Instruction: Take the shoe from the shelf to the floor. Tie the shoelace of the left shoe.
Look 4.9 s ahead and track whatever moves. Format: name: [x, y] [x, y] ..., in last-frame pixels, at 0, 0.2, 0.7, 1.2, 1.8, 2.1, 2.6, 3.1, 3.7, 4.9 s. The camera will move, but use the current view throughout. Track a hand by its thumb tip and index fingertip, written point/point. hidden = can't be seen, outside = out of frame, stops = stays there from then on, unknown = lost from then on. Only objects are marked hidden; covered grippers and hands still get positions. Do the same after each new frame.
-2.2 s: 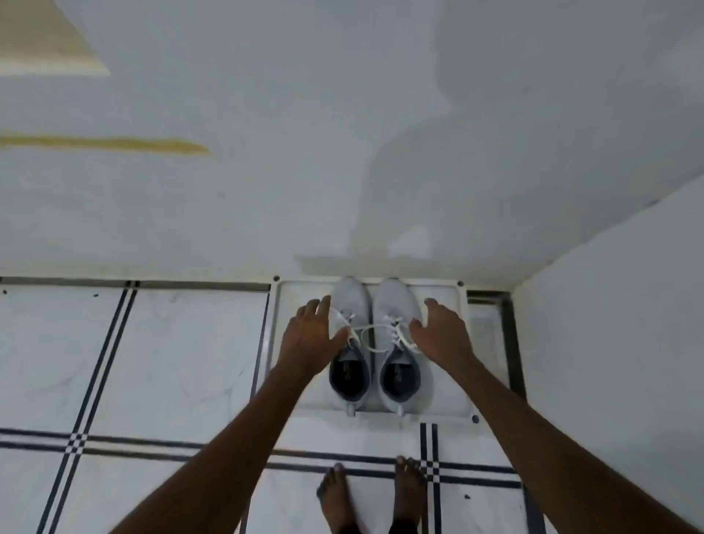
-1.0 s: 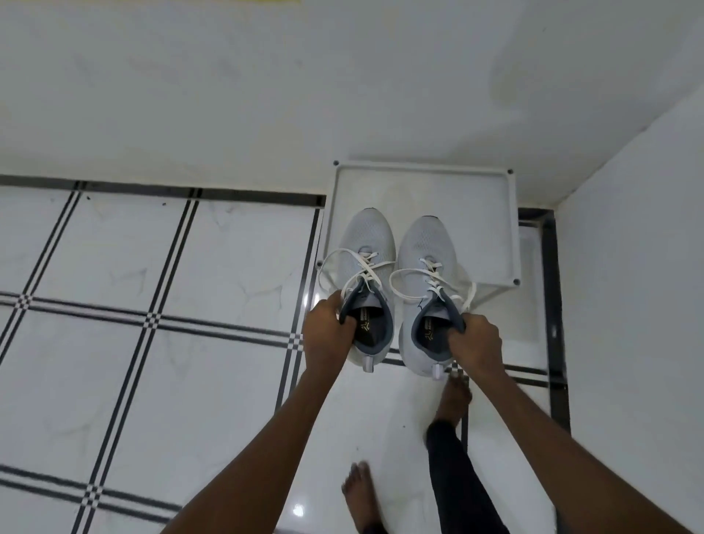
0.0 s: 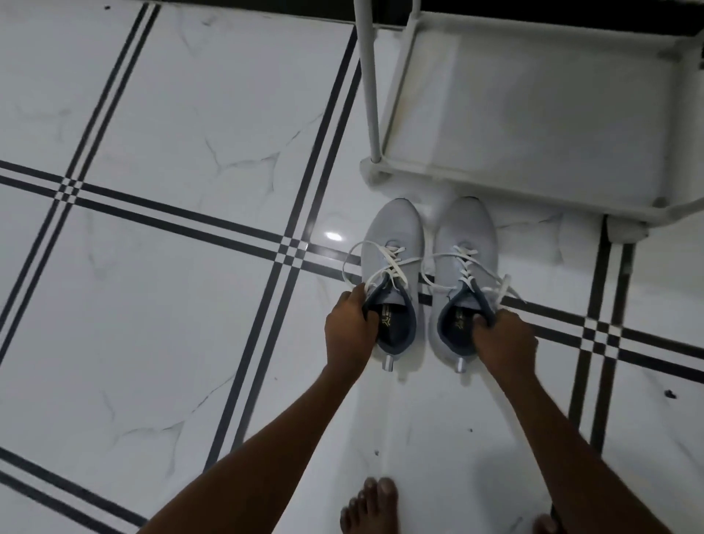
grey left sneaker with white laces: [392, 282] [365, 279] [340, 278] [343, 279] [299, 292] [320, 287] [357, 278] [352, 283] [354, 275] [340, 291]
grey right sneaker with white laces: [463, 282] [454, 264] [441, 314] stops
left hand: [367, 312]/[368, 294] [342, 310]/[343, 295] [310, 259]/[310, 260] [330, 282]/[334, 268] [276, 280]/[282, 280] [294, 267]/[295, 270] [319, 286]/[322, 286] [326, 269]/[330, 298] [329, 248]/[320, 233] [347, 238]/[350, 255]
right hand: [482, 321]/[492, 328] [452, 296]/[468, 283] [369, 237]/[367, 240] [368, 282]/[357, 274] [357, 276]/[351, 278] [336, 276]/[341, 268] [397, 281]/[389, 280] [385, 259]/[383, 284] [370, 223]/[366, 223] [346, 220]/[335, 222]

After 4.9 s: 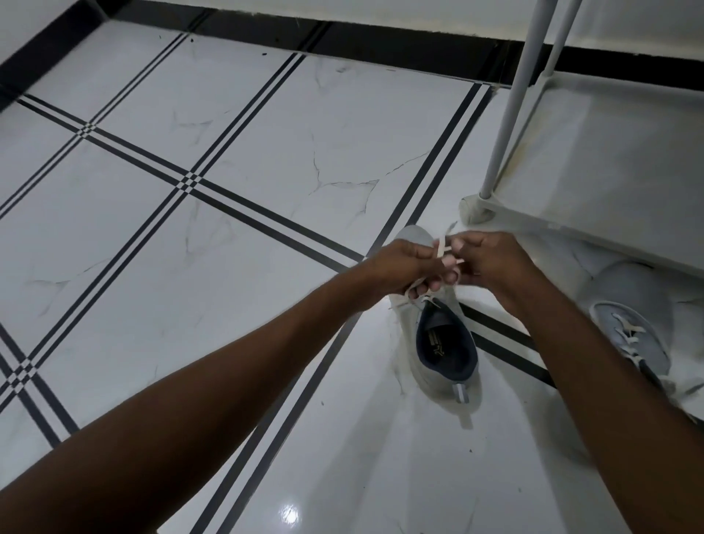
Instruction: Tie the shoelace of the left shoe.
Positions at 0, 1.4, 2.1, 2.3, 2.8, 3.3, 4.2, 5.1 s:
left hand: [453, 261]/[450, 282] [419, 311]/[416, 307] [380, 302]/[379, 308] [410, 285]/[417, 284] [423, 280]/[436, 269] [439, 278]/[445, 292] [430, 295]/[428, 294] [409, 304]/[418, 313]
right hand: [452, 245]/[437, 245] [452, 305]/[447, 303] [480, 313]/[480, 322] [457, 288]/[455, 293] [450, 289]/[431, 267] [442, 285]/[438, 274] [464, 299]/[457, 298] [466, 293]/[481, 297]

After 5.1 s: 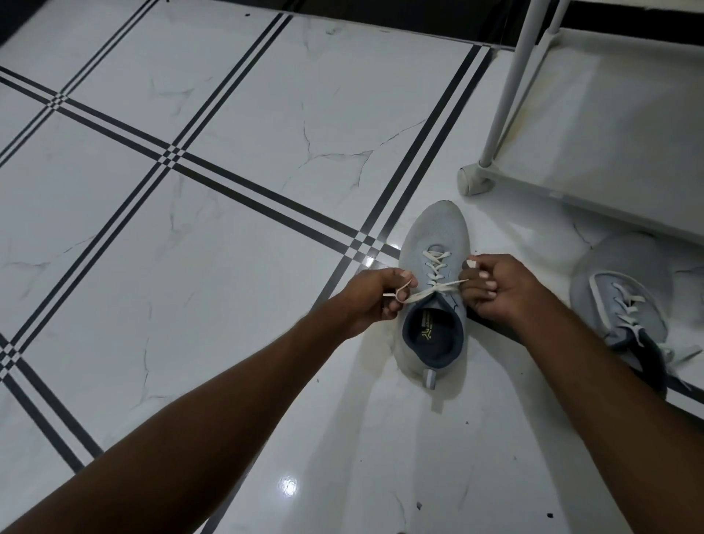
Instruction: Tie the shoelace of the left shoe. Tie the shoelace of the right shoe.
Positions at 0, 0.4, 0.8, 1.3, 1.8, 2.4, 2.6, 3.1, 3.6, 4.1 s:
grey right sneaker with white laces: [624, 319] [624, 319] [624, 319] [687, 337] outside outside outside outside outside outside
left hand: [406, 278]/[415, 287] [399, 295]/[407, 303] [404, 291]/[395, 268] [552, 293]/[559, 285] [596, 327]/[591, 326] [576, 325]/[569, 328] [534, 312]/[534, 322] [583, 305]/[569, 307] [651, 303]/[657, 315] [649, 319]/[656, 322]
right hand: [464, 266]/[480, 270] [469, 279]/[477, 274] [473, 256]/[480, 267] [642, 279]/[627, 289] [654, 366]/[657, 364] outside [702, 394]/[672, 385] [655, 342]/[641, 356] outside/[693, 280] outside

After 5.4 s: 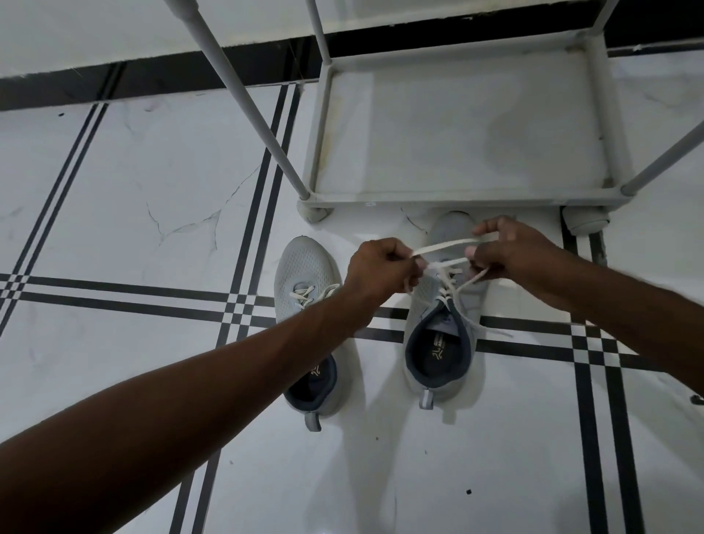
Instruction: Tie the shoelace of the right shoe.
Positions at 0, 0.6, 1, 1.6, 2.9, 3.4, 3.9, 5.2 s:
grey right sneaker with white laces: [443, 305] [444, 303] [443, 304] [434, 307] [457, 308] [455, 307] [452, 307] [464, 299]
left hand: [421, 266]/[413, 269] [403, 287]/[392, 257] [409, 307]/[408, 308] [398, 293]/[394, 308] [446, 284]/[459, 280] [452, 272]/[460, 280] [454, 277]/[447, 278] [431, 291]/[433, 293]
right hand: [469, 254]/[470, 237] [479, 292]/[473, 282] [493, 303]/[489, 306] [487, 315]/[486, 320] [457, 281]/[446, 265] [462, 292]/[459, 277] [466, 286]/[448, 282] [469, 265]/[471, 261]

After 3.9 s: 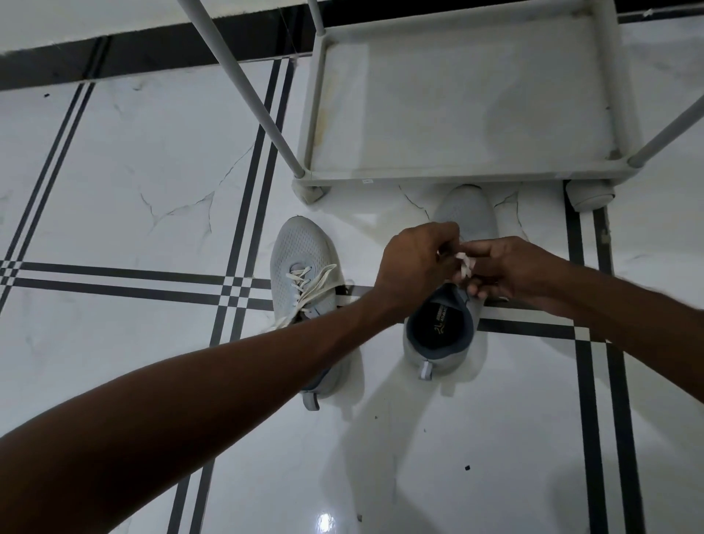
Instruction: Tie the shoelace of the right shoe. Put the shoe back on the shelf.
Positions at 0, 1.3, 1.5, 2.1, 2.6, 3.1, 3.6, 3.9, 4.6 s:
grey left sneaker with white laces: [306, 299] [306, 299] [306, 299] [306, 299] [305, 312] [244, 321] hidden hidden hidden
grey right sneaker with white laces: [450, 286] [463, 278] [466, 277] [464, 279] [414, 300] [385, 301] hidden hidden hidden
left hand: [452, 255]/[444, 257] [428, 270]/[430, 271] [427, 287]/[429, 284] [359, 256]/[362, 230] [321, 355]/[303, 314] [295, 370]/[293, 338] unknown
right hand: [464, 265]/[446, 261] [467, 244]/[469, 239] [471, 243]/[474, 241] [479, 263]/[511, 244] [428, 334]/[438, 299] [410, 323]/[410, 293] unknown

